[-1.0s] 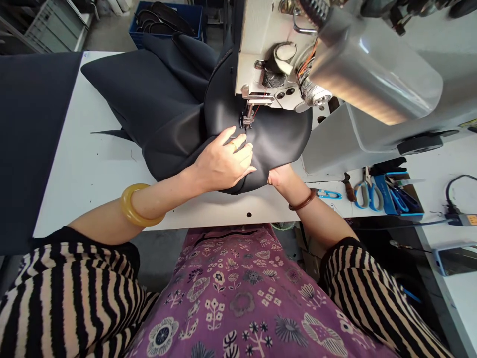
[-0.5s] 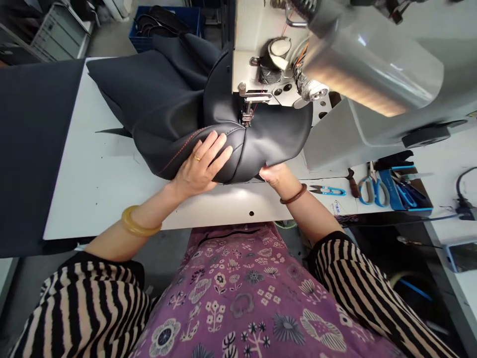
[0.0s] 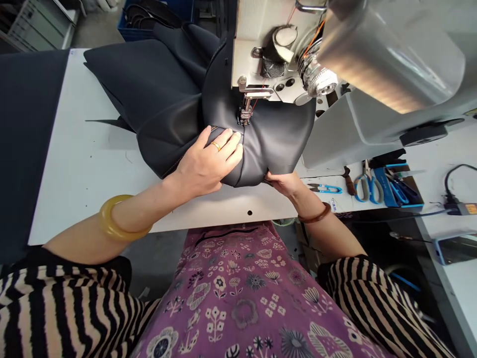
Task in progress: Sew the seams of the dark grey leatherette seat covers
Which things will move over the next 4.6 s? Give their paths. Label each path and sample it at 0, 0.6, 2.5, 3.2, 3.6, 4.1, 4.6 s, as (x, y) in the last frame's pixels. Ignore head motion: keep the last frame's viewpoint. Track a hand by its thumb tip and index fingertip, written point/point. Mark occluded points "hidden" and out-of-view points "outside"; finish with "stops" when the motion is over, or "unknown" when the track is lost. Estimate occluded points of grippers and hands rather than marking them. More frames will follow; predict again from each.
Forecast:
dark grey leatherette seat cover: (195, 107) (194, 105) (194, 107) (195, 97) (193, 91) (189, 89) (193, 97)
left hand: (217, 169)/(244, 149) (217, 163)/(246, 139) (229, 157)/(239, 151) (218, 149)/(240, 141) (221, 143)/(236, 140) (224, 140)/(237, 141) (167, 154)/(152, 134)

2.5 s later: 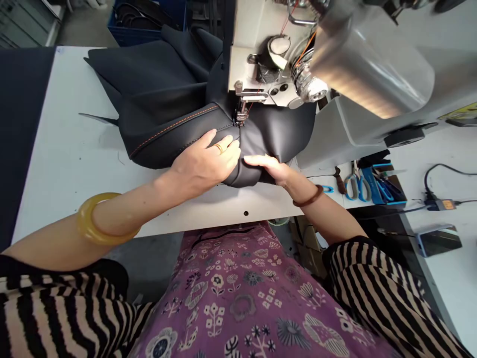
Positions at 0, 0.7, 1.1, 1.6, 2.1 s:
dark grey leatherette seat cover: (192, 109) (194, 100) (191, 94) (188, 92) (191, 99)
left hand: (227, 159)/(236, 154) (215, 151)/(237, 143) (219, 145)/(233, 142) (221, 143)/(234, 144) (164, 156)/(148, 136)

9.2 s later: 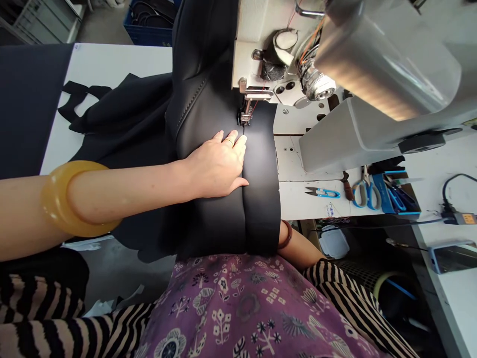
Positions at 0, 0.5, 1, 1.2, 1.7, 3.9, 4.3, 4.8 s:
dark grey leatherette seat cover: (198, 139) (198, 138) (198, 133) (196, 130) (193, 126) (180, 95) (172, 86) (169, 78)
left hand: (244, 179)/(242, 149) (244, 183)/(242, 153) (246, 183)/(243, 150) (246, 184)/(243, 150) (249, 199)/(242, 154) (231, 148)/(237, 152) (224, 142)/(241, 146) (218, 127)/(236, 138)

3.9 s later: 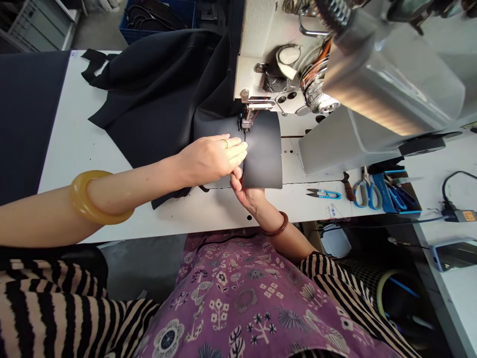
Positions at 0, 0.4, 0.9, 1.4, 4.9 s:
dark grey leatherette seat cover: (180, 104) (173, 96) (170, 88) (159, 89) (187, 89)
left hand: (232, 155)/(238, 157) (226, 149)/(242, 152) (219, 134)/(236, 144) (224, 120)/(235, 129) unknown
right hand: (236, 168)/(216, 172) (259, 169)/(250, 161) (264, 154)/(250, 151) (268, 137)/(253, 136) unknown

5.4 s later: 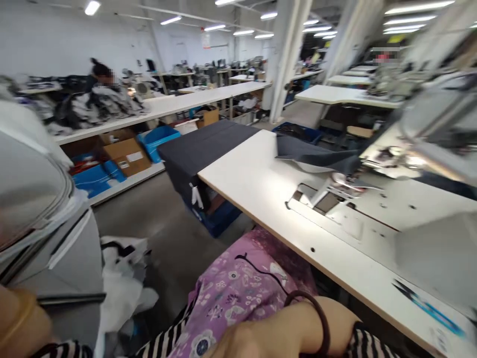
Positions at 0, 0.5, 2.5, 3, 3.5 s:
dark leatherette seat cover with light grey backing: hidden (247, 170) (258, 190) (279, 179) (274, 180)

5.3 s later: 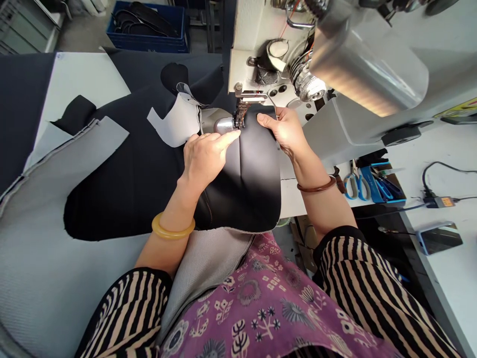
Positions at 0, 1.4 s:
dark leatherette seat cover with light grey backing: (142, 194) (142, 183)
left hand: (225, 139)/(236, 133) (215, 124)/(229, 133)

